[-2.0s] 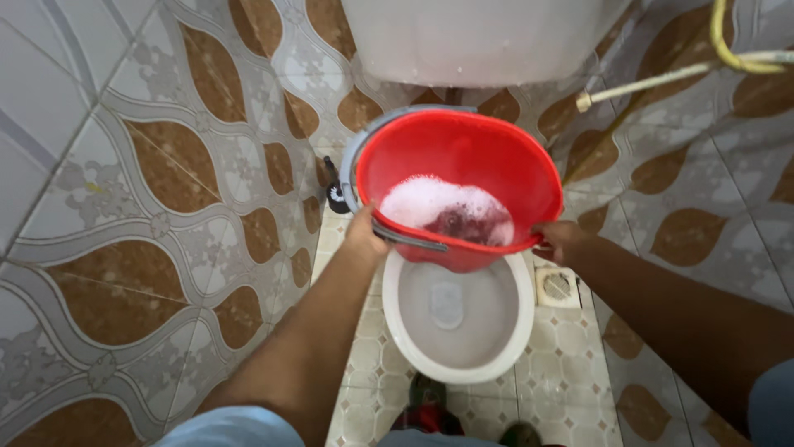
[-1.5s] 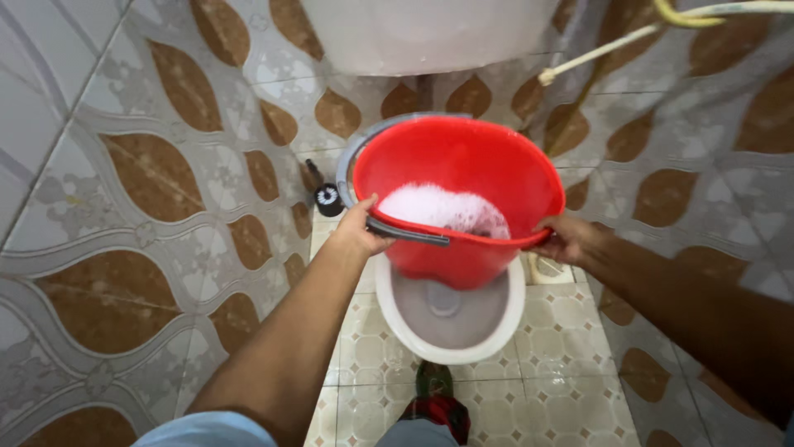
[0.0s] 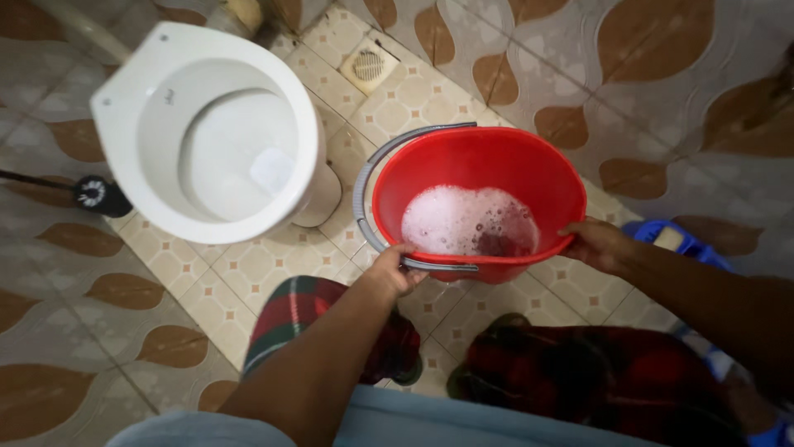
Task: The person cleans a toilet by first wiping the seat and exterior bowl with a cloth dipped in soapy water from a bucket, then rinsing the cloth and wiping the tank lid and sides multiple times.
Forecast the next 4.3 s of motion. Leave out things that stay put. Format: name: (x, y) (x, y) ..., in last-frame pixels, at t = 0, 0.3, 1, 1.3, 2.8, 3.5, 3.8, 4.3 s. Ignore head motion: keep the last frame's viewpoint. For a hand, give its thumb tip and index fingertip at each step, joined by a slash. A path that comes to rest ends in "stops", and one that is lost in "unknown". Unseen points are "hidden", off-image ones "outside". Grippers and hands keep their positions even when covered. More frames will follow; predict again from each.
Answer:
red plastic bucket: (476, 201) (477, 211) (509, 137) stops
maroon cloth: (496, 243) (481, 242) (481, 248) (467, 247) outside (72, 45) (91, 34) (129, 32)
left hand: (412, 245)/(413, 247) (427, 265)/(429, 266) (418, 211)/(418, 208) (455, 224)/(451, 231) outside outside/(5, 126) outside/(19, 139) (18, 145)/(40, 141)
right hand: (563, 227)/(555, 219) (552, 243)/(544, 237) (483, 234)/(486, 231) (465, 234)/(462, 232) outside (61, 41)/(54, 22) (70, 24)/(79, 14) (120, 37)/(123, 23)

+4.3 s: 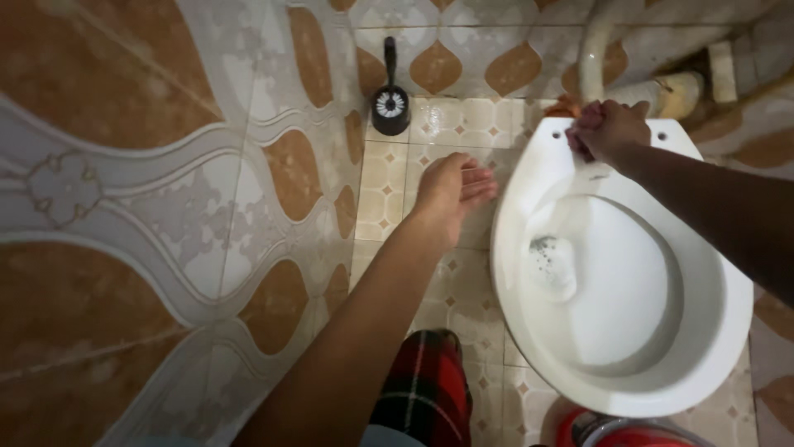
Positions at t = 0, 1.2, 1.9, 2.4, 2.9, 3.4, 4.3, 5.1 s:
maroon cloth: (584, 129) (633, 119) (528, 281) (640, 299) (697, 297) (701, 184) (667, 346) outside
left hand: (463, 156)/(474, 165) (467, 159)/(476, 167) (459, 235)/(472, 240) (489, 307)/(501, 311) (497, 277)/(507, 280) (491, 215)/(501, 222) (647, 310)/(646, 313) outside
right hand: (575, 125)/(588, 118) (638, 91)/(634, 98) (516, 299)/(523, 276) (639, 299)/(632, 284) (696, 295)/(680, 284) (698, 190)/(697, 177) (662, 347)/(657, 332) outside

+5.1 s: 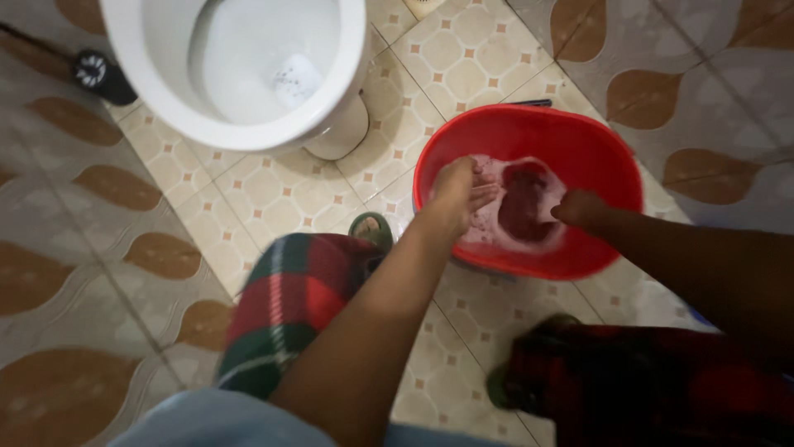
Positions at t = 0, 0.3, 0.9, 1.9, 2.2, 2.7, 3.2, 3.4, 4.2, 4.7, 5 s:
maroon cloth: (526, 202) (525, 219) (517, 195) hidden hidden hidden hidden hidden hidden hidden hidden
left hand: (471, 162)/(479, 170) (484, 180)/(489, 187) (506, 161)/(527, 180) unknown
right hand: (548, 205)/(549, 199) (506, 211)/(507, 206) (517, 187)/(509, 180) unknown

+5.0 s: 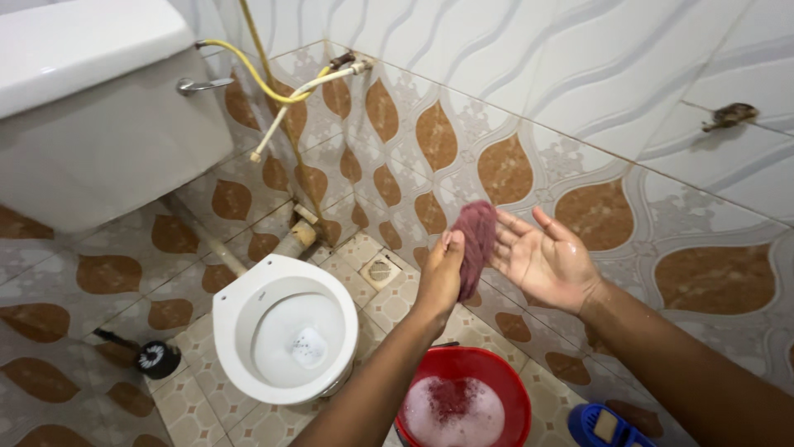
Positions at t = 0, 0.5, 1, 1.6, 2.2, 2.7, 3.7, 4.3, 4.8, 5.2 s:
maroon cloth: (473, 246) (380, 209) (223, 212) (166, 186) (145, 157) (155, 129) (189, 250) (162, 228) (152, 197) (131, 177)
left hand: (457, 232)/(463, 227) (354, 191)/(371, 183) (178, 192)/(193, 179) (135, 198)/(144, 191) (131, 143)/(142, 139) (164, 206)/(161, 198) (107, 296)/(127, 305) (39, 252)/(54, 253) (78, 260)/(67, 265) outside/(23, 179)
right hand: (533, 207)/(482, 214) (402, 181)/(392, 184) (228, 183)/(224, 179) (124, 73)/(113, 85) (42, 50)/(58, 61) outside/(62, 16) (203, 185)/(214, 198) (195, 148)/(194, 159) (192, 132)/(201, 135) (117, 96)/(134, 103)

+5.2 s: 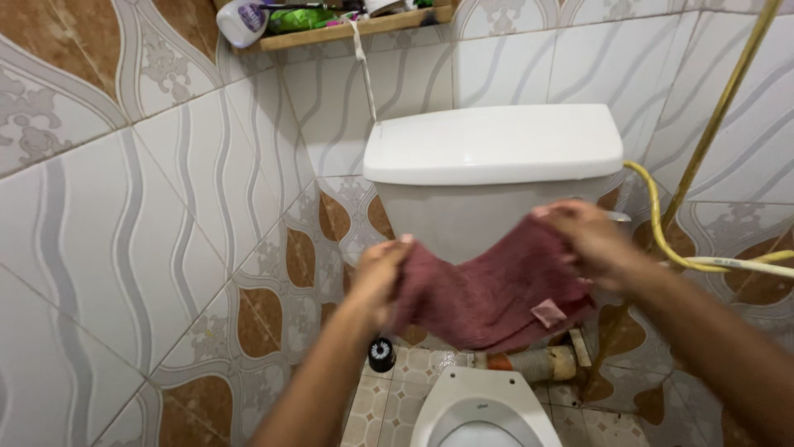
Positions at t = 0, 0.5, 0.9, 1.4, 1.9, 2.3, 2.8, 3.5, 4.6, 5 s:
maroon cloth: (488, 296) (467, 262) (456, 217) (440, 171) (462, 137) (578, 133) (466, 151) (402, 152) (499, 144) (415, 153)
left hand: (405, 237)/(415, 247) (463, 223)/(475, 218) (420, 178)/(432, 175) (403, 136)/(385, 127) (379, 149)/(375, 142) (372, 152)/(371, 147) (364, 163)/(368, 161) (348, 176)/(355, 175) (350, 189)/(358, 187) (346, 188)/(354, 186)
right hand: (535, 215)/(539, 218) (502, 229)/(499, 228) (487, 190)/(481, 190) (443, 151)/(452, 125) (444, 134)/(447, 122) (562, 116)/(580, 113) (438, 141)/(463, 125) (381, 155)/(383, 155) (467, 135)/(485, 120) (378, 160)/(395, 144)

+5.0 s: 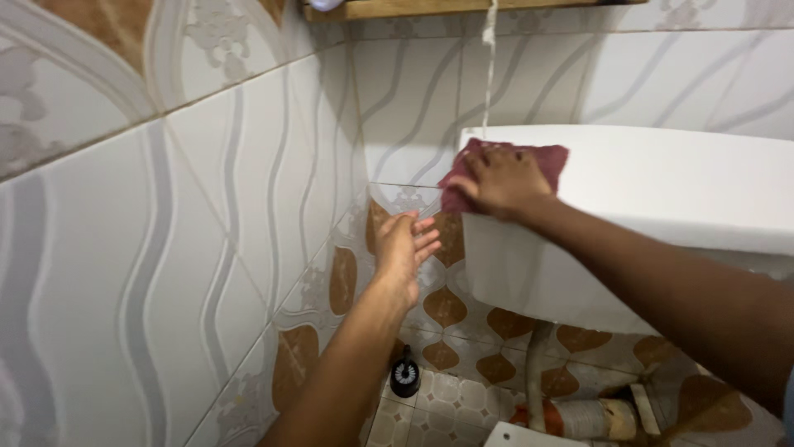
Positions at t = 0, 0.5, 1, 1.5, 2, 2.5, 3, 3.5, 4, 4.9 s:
maroon cloth: (502, 175) (585, 209) (739, 205) (779, 188) (615, 205) (637, 155) (714, 156) (727, 137) (531, 135) (599, 182)
left hand: (408, 218)/(416, 212) (422, 212)/(436, 212) (445, 209)/(466, 214) (420, 217)/(444, 220) (423, 226)/(444, 229) (455, 202)/(482, 206) (458, 201)/(485, 206) (432, 197)/(462, 202) (357, 209)/(387, 213) (402, 211)/(428, 214)
right hand: (453, 181)/(471, 157) (544, 228)/(548, 182) (718, 198)/(720, 171) (746, 174)/(763, 160) (585, 191)/(610, 168) (604, 143)/(604, 127) (694, 135)/(711, 139) (596, 148)/(610, 145) (469, 129)/(477, 130) (557, 184)/(553, 153)

